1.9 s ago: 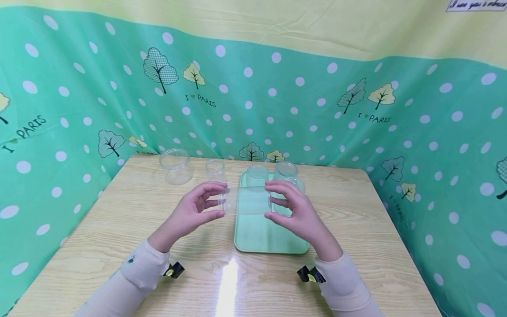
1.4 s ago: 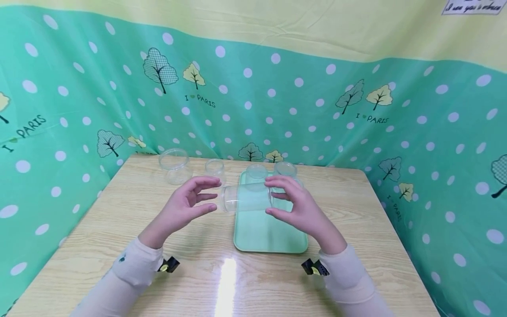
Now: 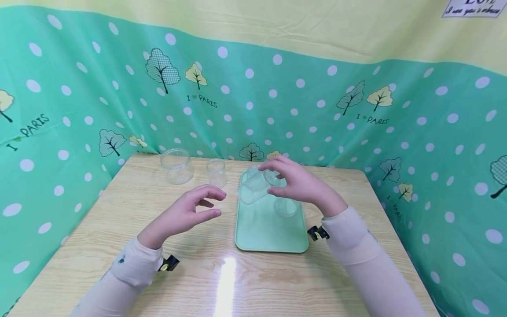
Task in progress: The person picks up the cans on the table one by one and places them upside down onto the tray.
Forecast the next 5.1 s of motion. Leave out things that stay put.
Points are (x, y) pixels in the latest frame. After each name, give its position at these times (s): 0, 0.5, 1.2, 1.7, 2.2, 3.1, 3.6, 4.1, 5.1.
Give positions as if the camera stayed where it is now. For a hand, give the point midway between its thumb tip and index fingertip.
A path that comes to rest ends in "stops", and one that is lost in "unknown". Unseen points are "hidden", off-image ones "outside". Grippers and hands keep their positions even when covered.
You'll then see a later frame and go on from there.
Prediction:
right hand: (260, 181) (258, 179) (258, 177) (256, 181) (253, 184) (252, 187) stops

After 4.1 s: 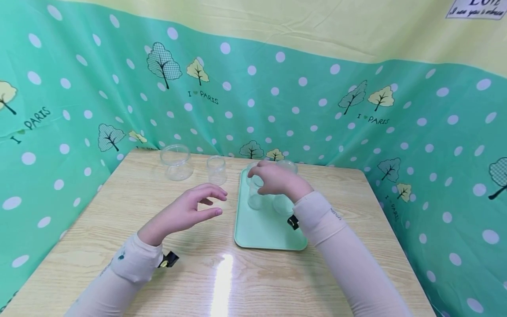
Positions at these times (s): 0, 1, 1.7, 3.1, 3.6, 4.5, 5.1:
right hand: (250, 185) (250, 185) (251, 183) (260, 196) (262, 204) (270, 208) (275, 207)

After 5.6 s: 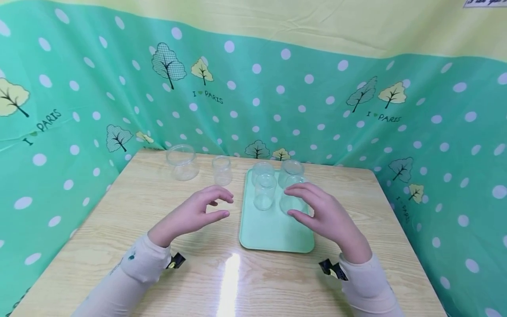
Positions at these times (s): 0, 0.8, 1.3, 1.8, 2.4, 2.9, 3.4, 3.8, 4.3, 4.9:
left hand: (228, 210) (231, 199) (236, 191) (236, 180) (233, 169) (232, 164) (227, 165) (227, 167) stops

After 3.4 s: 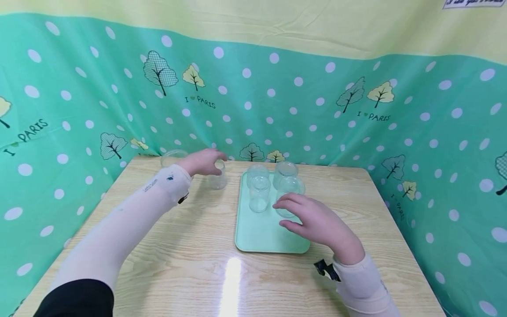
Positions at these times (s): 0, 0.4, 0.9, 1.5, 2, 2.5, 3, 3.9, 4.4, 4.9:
left hand: (221, 168) (221, 170) (221, 172) (219, 172) (219, 171) (216, 174) (215, 177) (213, 175) (212, 178) (210, 181)

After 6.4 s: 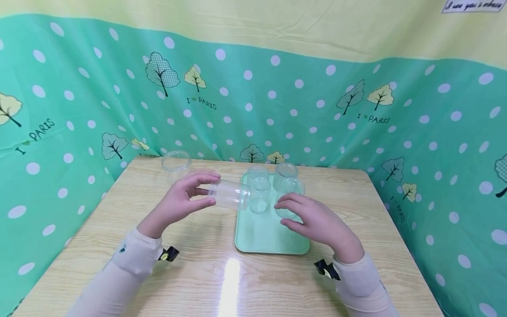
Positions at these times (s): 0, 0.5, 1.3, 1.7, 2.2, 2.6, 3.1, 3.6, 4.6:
clear plastic can: (230, 195) (232, 198) (233, 198) (235, 199) (238, 200) (240, 203) (243, 205) (245, 206) (248, 206)
left hand: (213, 193) (214, 197) (213, 197) (216, 199) (218, 199) (222, 203) (224, 205) (226, 206) (228, 208)
right hand: (276, 218) (276, 217) (280, 206) (283, 200) (281, 198) (274, 202) (269, 205) (264, 209) (261, 211)

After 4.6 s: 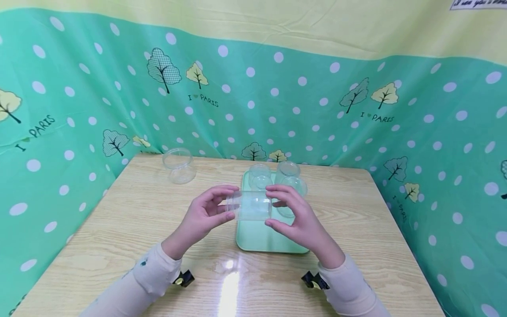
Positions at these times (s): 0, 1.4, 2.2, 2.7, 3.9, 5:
clear plastic can: (250, 205) (263, 204) (276, 206) (282, 207) (288, 222) (291, 225)
left hand: (230, 207) (228, 205) (231, 220) (228, 218) (224, 211) unknown
right hand: (263, 210) (274, 207) (285, 207) (287, 209) (286, 219) (287, 223)

